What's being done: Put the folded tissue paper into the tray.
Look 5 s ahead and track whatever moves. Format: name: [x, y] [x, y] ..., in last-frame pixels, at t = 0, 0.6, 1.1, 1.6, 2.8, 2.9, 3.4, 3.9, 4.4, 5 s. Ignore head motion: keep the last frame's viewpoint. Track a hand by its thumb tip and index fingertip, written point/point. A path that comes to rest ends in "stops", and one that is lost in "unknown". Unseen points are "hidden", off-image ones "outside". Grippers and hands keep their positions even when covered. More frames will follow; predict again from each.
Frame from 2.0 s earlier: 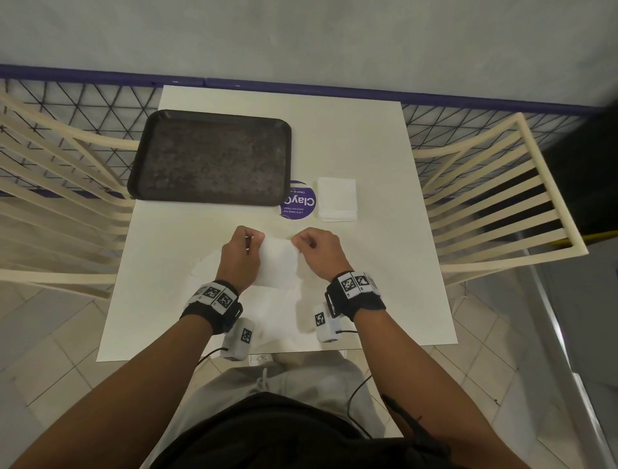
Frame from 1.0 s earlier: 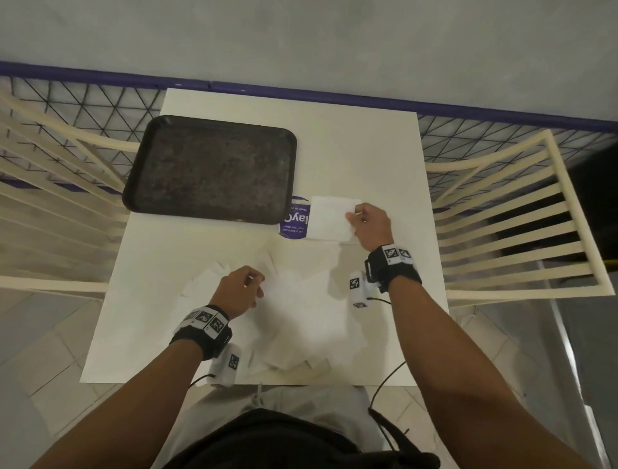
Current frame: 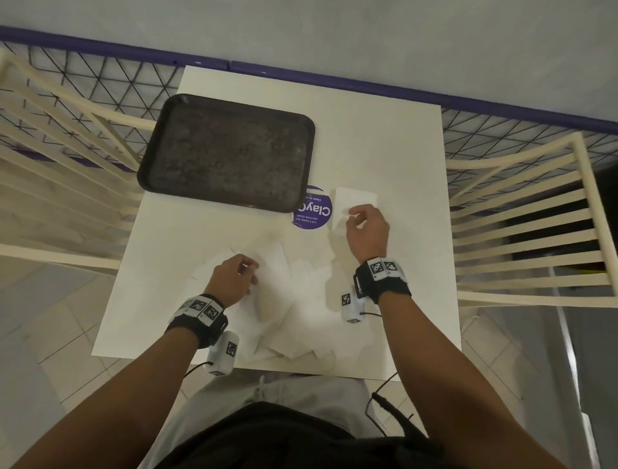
white tissue paper: hidden [246, 294] [246, 290] [264, 275] [270, 285] [270, 285] [258, 286] [256, 287] [256, 290] [268, 281]
left hand: [251, 266]/[256, 268] [225, 300]/[220, 298] [221, 288]/[218, 297] [247, 270]/[244, 274] [249, 262]/[253, 262] [248, 263]/[252, 264] [244, 264]/[247, 265] [240, 262]/[242, 265] [245, 266]/[246, 268] [245, 256]/[242, 259]
right hand: [353, 220]/[350, 214] [256, 283]/[262, 273] [255, 276]/[260, 274] [283, 266]/[290, 263] [295, 263]/[290, 257] [292, 261]/[288, 256] [293, 257]/[292, 257] [287, 269]/[285, 277] [255, 270]/[261, 265] [285, 257]/[283, 268]

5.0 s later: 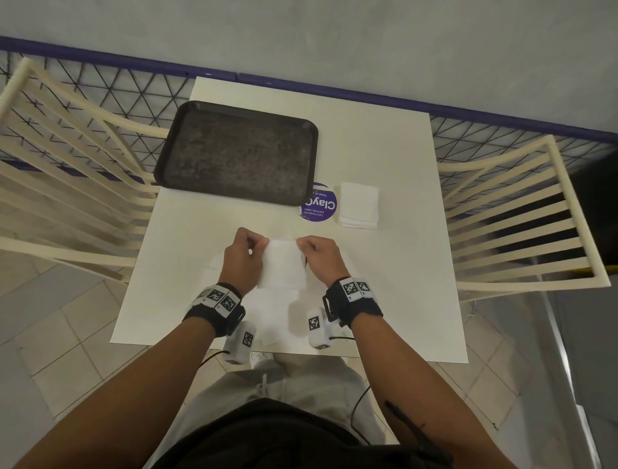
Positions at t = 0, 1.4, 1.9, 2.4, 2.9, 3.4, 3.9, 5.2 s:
white tissue paper: [283, 264] [359, 202] stops
white tissue paper: hidden hidden hidden [245, 291] [256, 274] [263, 260] [266, 254] [267, 269]
left hand: [262, 240]/[260, 243] [265, 249]/[271, 252] [250, 264]/[255, 267] [227, 291]/[226, 293] [233, 251]/[240, 279] [253, 256]/[258, 254] [246, 261]/[252, 251] [247, 245]/[248, 249]
right hand: [298, 241]/[297, 252] [370, 200]/[377, 192] [286, 261]/[282, 260] [250, 287]/[254, 285] [269, 257]/[273, 256] [283, 250]/[287, 248] [291, 257]/[284, 252] [277, 245]/[282, 251]

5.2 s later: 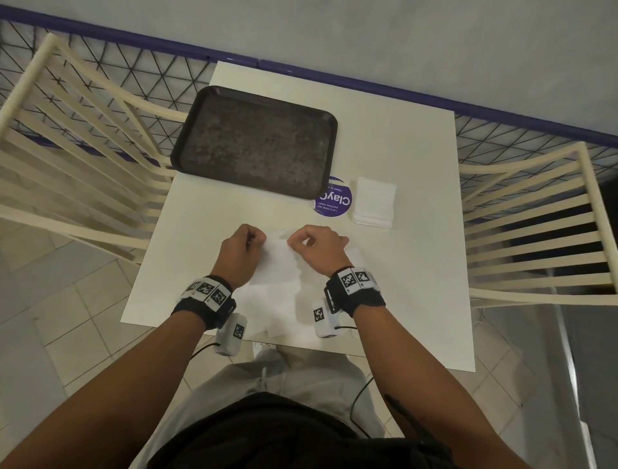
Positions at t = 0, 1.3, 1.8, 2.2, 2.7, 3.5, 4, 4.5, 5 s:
white tissue paper: [278, 261] [375, 190] [375, 198] stops
white tissue paper: hidden hidden hidden hidden [272, 270] [263, 264] [271, 262] [268, 263] [268, 258]
left hand: [259, 236]/[260, 240] [273, 251]/[275, 254] [267, 249]/[270, 253] [263, 250]/[268, 253] [240, 264]/[247, 264] [241, 243]/[242, 264] [258, 250]/[258, 241] [256, 242]/[259, 244] [251, 238]/[252, 240]
right hand: [290, 238]/[294, 244] [387, 192]/[389, 193] [387, 196]/[389, 196] [387, 194]/[403, 182] [291, 235]/[289, 234] [278, 248]/[282, 246] [283, 243]/[289, 219] [278, 242]/[280, 239] [279, 236]/[284, 243]

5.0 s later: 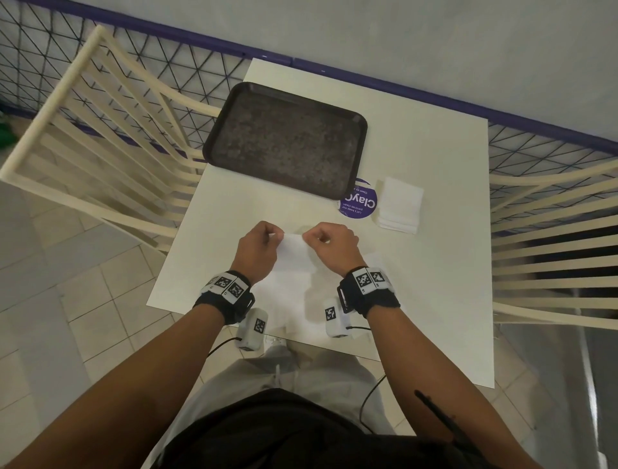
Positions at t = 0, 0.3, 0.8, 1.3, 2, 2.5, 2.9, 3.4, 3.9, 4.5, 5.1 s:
white tissue paper: [293, 254] [296, 257] [300, 245] [382, 201] [398, 204] stops
white tissue paper: hidden hidden hidden hidden hidden hidden hidden [289, 275] [288, 266] [302, 249] [306, 258]
left hand: [277, 233]/[279, 236] [277, 233]/[280, 234] [278, 223]/[281, 222] [290, 237]/[295, 242] [286, 236]/[292, 241] [286, 237]/[292, 242] [282, 241]/[287, 245] [268, 267]/[268, 269] [267, 253]/[256, 254] [291, 242]/[280, 217] [295, 242]/[297, 238]
right hand: [305, 234]/[309, 242] [312, 234]/[313, 238] [307, 243]/[319, 252] [395, 202]/[409, 212] [414, 200]/[418, 201] [412, 203]/[417, 204] [409, 198]/[417, 193] [301, 264]/[305, 260] [304, 255]/[307, 255] [314, 242]/[326, 213] [321, 241]/[320, 234]

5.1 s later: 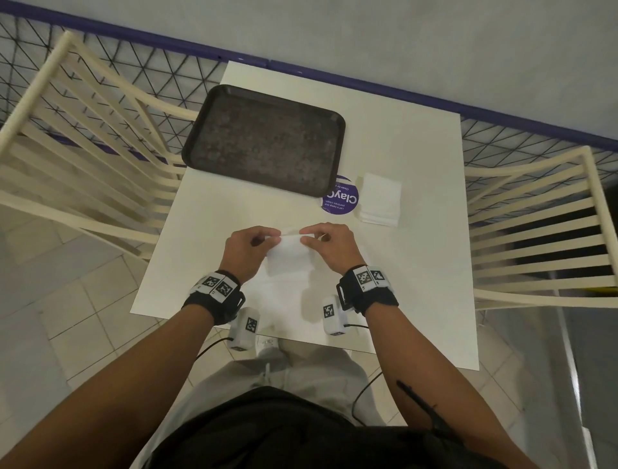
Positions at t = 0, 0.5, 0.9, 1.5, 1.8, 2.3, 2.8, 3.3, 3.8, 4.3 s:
white tissue paper: [290, 254] [287, 256] [282, 258] [288, 249] [289, 243] [366, 194] [380, 197] stops
left hand: [279, 239]/[280, 235] [276, 239]/[277, 237] [278, 241]/[276, 241] [272, 230]/[270, 235] [269, 225]/[267, 229] [284, 247]/[284, 251] [279, 253]/[282, 256] [274, 255]/[278, 258] [268, 271]/[267, 274] [265, 274]/[266, 277]
right hand: [304, 237]/[303, 230] [302, 237]/[302, 231] [286, 236]/[288, 239] [304, 227]/[306, 230] [300, 238]/[306, 242] [384, 197]/[387, 202] [395, 197]/[398, 198] [396, 198]/[407, 191] [311, 265]/[310, 264] [311, 283]/[310, 284]

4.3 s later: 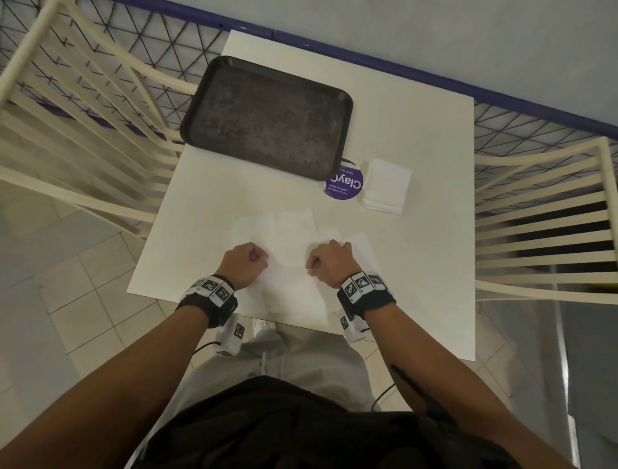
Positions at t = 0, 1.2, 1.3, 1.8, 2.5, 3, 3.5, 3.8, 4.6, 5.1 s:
white tissue paper: [296, 259] [288, 226] [287, 245] [291, 247] [288, 246] [290, 237] [319, 211] [373, 182] [384, 186] [389, 181]
left hand: [264, 258]/[266, 261] [268, 232]/[272, 229] [265, 236]/[273, 230] [274, 227]/[276, 223] [276, 223]/[278, 225] [271, 211]/[276, 212] [280, 208]/[285, 209] [283, 220]/[289, 225] [277, 223]/[285, 227] [266, 225]/[274, 228]
right hand: [311, 269]/[310, 270] [308, 231]/[310, 227] [317, 235]/[308, 231] [309, 229]/[308, 221] [292, 220]/[294, 226] [306, 216]/[308, 220] [338, 207]/[345, 213] [394, 180]/[397, 185] [400, 181]/[411, 176] [362, 181]/[366, 180]

